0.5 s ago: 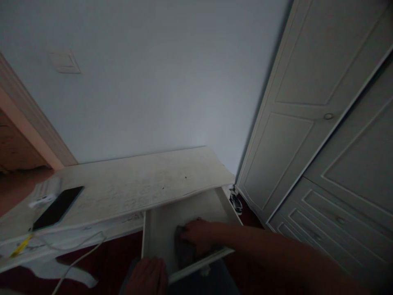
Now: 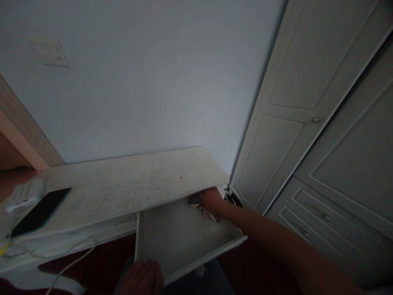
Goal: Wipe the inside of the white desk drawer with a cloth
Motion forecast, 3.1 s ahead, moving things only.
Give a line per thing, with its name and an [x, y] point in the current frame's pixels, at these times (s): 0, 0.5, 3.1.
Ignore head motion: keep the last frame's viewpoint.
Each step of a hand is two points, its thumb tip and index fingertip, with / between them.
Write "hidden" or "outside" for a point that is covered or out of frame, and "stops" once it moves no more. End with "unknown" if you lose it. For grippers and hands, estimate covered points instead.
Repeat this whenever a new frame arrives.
grey-brown cloth with cream trim: [201, 207] [156, 219] [206, 230]
right hand: [202, 204]/[197, 194] [163, 221]/[153, 205] [218, 236]/[203, 227]

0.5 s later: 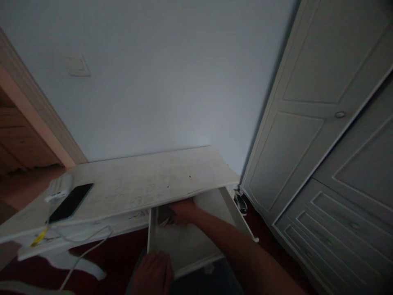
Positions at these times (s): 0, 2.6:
grey-brown cloth with cream trim: [166, 216] [214, 230]
right hand: [173, 219]/[163, 202] [227, 237]/[211, 227]

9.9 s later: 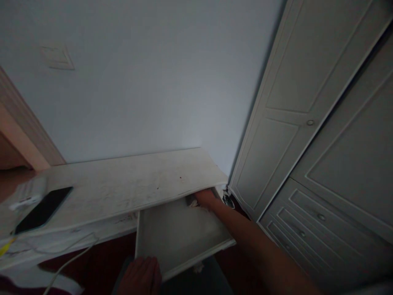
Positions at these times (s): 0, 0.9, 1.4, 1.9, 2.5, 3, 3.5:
grey-brown cloth with cream trim: [193, 201] [156, 243] [204, 229] [185, 206] [154, 243] [206, 228] [190, 201]
right hand: [196, 197]/[189, 188] [158, 264]/[152, 259] [211, 226]/[198, 220] [186, 204]/[179, 197] [158, 262]/[153, 258] [216, 232]/[204, 228] [196, 200]/[189, 190]

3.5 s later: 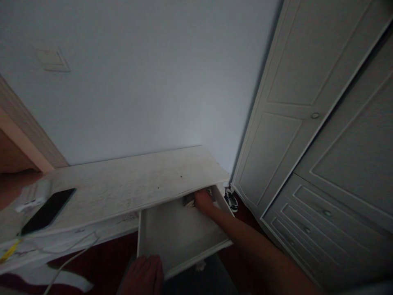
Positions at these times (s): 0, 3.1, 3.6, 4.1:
grey-brown cloth with cream trim: [192, 200] [204, 225] [174, 209] [163, 226]
right hand: [197, 198]/[190, 189] [212, 226]/[201, 220] [179, 206]/[173, 196] [160, 249]/[155, 243]

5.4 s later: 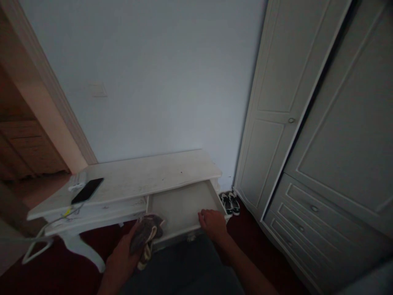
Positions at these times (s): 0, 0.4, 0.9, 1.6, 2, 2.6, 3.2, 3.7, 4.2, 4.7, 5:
grey-brown cloth with cream trim: [163, 221] [203, 224] [153, 239] [188, 232] [178, 232] [186, 230] [192, 226] [174, 222] [201, 223] [173, 231] [187, 226]
right hand: [200, 213]/[203, 218] [204, 215]/[205, 217] [201, 212]/[204, 219] [204, 212]/[209, 215] [202, 213]/[210, 218] [204, 212]/[211, 217] [204, 211]/[212, 216] [204, 211]/[212, 216] [207, 216]/[212, 216] [205, 211]/[212, 216] [205, 211]/[212, 215]

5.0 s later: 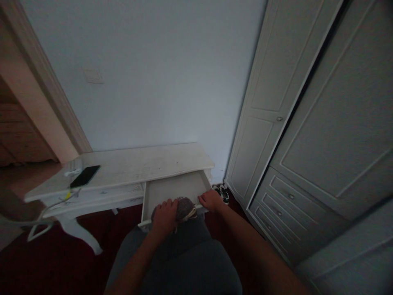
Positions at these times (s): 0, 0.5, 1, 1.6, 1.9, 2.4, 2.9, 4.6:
grey-brown cloth with cream trim: [182, 210] [186, 211] [173, 213] [193, 207] [181, 212] [181, 208] [181, 211] [148, 189]
left hand: [179, 219]/[177, 203] [172, 219]/[179, 203] [158, 221]/[165, 207] [183, 211]/[188, 200] [164, 225]/[174, 205] [180, 213]/[176, 203] [168, 221]/[176, 204] [150, 186]/[145, 184]

